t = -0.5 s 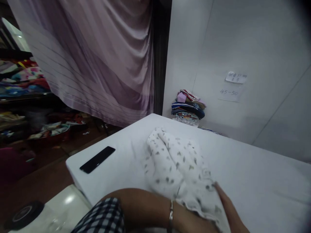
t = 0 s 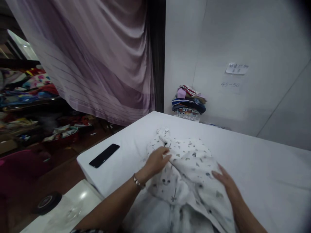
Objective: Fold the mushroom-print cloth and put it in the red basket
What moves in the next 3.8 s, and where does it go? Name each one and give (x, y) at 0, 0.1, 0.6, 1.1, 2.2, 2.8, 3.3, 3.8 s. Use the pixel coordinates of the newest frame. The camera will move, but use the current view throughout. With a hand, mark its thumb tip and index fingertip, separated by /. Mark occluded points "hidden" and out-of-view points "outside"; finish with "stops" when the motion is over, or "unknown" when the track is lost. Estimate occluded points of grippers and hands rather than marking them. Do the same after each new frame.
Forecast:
white mushroom-print cloth: (189, 175) (197, 181) (203, 179) (207, 177) (220, 174) (220, 183) (224, 178) (209, 182)
left hand: (171, 159)/(170, 157) (161, 158)/(160, 153) (157, 151)/(155, 148) (157, 149)/(158, 147) (197, 189)/(199, 189) (182, 171)/(180, 172) (149, 146)/(148, 146) (163, 153)/(161, 146)
right hand: (216, 169)/(215, 161) (238, 168)/(241, 158) (251, 170)/(250, 165) (222, 177)/(219, 172) (204, 181)/(205, 187) (216, 173)/(217, 180) outside (233, 191)/(228, 182)

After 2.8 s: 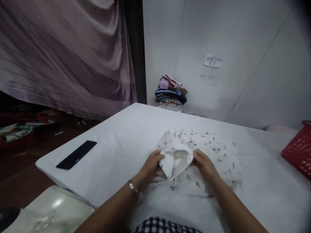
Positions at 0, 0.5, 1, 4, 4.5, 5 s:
white mushroom-print cloth: (197, 162) (200, 157) (189, 163) (203, 159) (199, 162) (182, 172)
left hand: (165, 157)/(163, 159) (131, 139)/(129, 139) (146, 144)/(143, 137) (152, 108)/(149, 104) (122, 112)/(120, 116) (140, 118)/(138, 118)
right hand: (193, 154)/(194, 159) (270, 154)/(268, 150) (205, 166)/(202, 159) unknown

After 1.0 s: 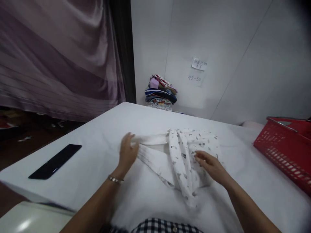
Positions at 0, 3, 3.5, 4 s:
white mushroom-print cloth: (181, 159) (193, 154) (190, 158) (175, 168)
left hand: (139, 143)/(136, 137) (144, 107)/(141, 104) (111, 112)/(110, 116) (132, 118)/(129, 117)

